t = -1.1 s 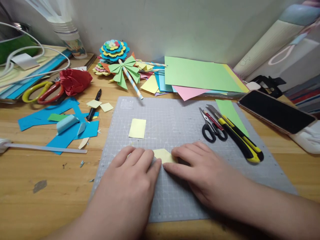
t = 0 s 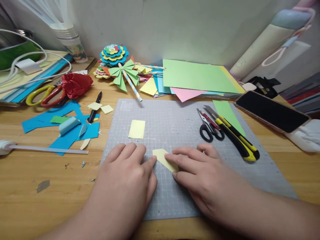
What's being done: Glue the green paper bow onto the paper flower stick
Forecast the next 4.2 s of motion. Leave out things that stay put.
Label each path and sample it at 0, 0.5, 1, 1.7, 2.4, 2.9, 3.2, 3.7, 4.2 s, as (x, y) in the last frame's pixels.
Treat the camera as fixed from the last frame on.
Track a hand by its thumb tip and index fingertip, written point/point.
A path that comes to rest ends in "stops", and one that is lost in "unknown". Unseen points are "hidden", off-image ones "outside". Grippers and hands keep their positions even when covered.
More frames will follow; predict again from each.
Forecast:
left hand: (151, 167)/(155, 165) (159, 175)/(165, 167) (156, 177)/(167, 166) (156, 170)/(164, 171) (157, 179)/(164, 180) (159, 180)/(165, 180) (159, 180)/(164, 180) (159, 178)/(164, 180) (159, 186)/(167, 172)
right hand: (183, 175)/(177, 182) (188, 165)/(168, 162) (193, 170)/(175, 166) (176, 164)/(173, 169) (175, 161)/(175, 165) (174, 160)/(175, 164) stops

